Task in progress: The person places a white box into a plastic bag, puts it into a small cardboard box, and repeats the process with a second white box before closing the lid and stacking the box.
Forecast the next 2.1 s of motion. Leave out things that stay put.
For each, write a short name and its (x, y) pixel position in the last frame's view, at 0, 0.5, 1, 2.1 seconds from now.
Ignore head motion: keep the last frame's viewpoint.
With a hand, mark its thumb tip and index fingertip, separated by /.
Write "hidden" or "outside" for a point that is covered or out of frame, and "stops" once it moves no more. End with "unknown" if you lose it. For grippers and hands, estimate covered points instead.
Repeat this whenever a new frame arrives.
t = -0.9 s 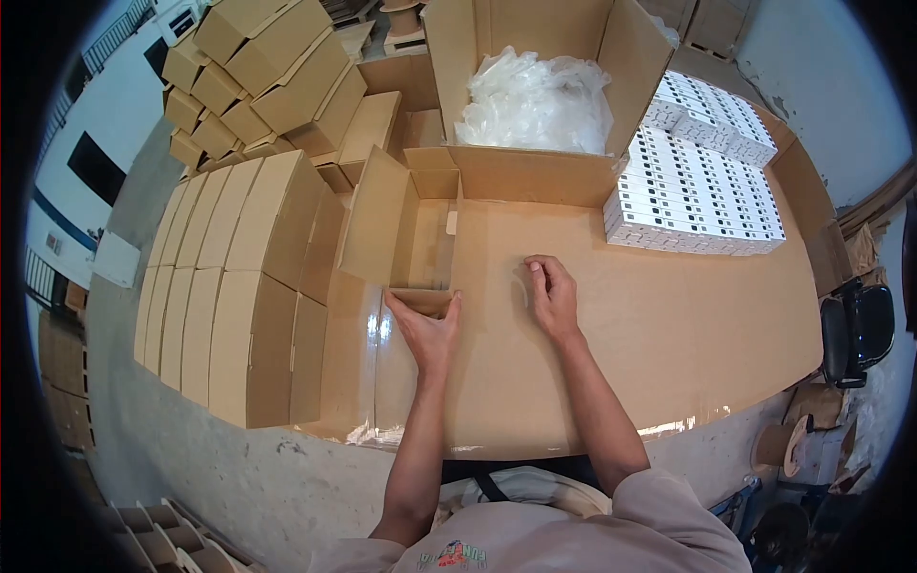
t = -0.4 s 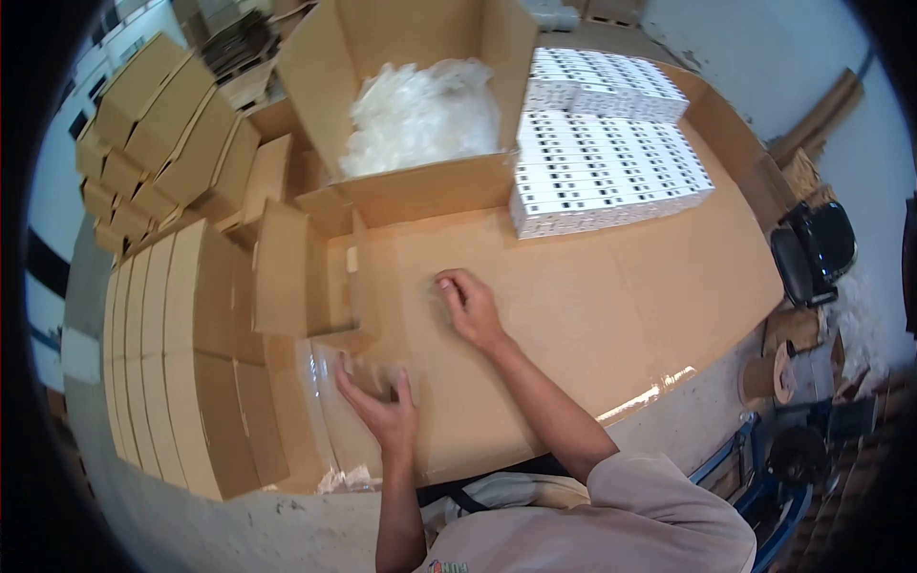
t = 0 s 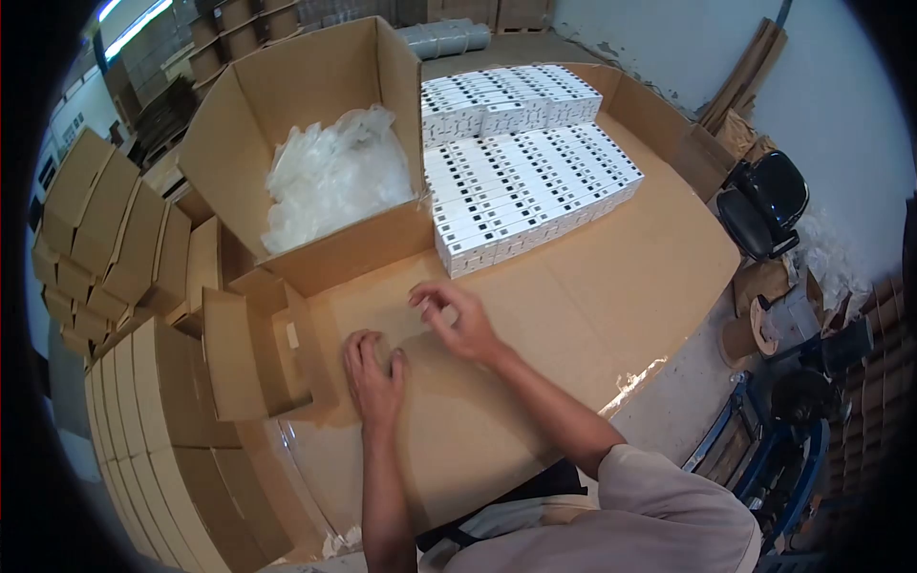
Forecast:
small white box: (504, 109) (504, 109) (510, 108) (388, 292)
left hand: (396, 356)/(377, 338) (385, 320)/(367, 301) (385, 317)/(369, 298) (356, 302)/(354, 299)
right hand: (426, 304)/(417, 295) (511, 126)/(505, 101) (516, 116)/(511, 100) (404, 303)/(400, 281)

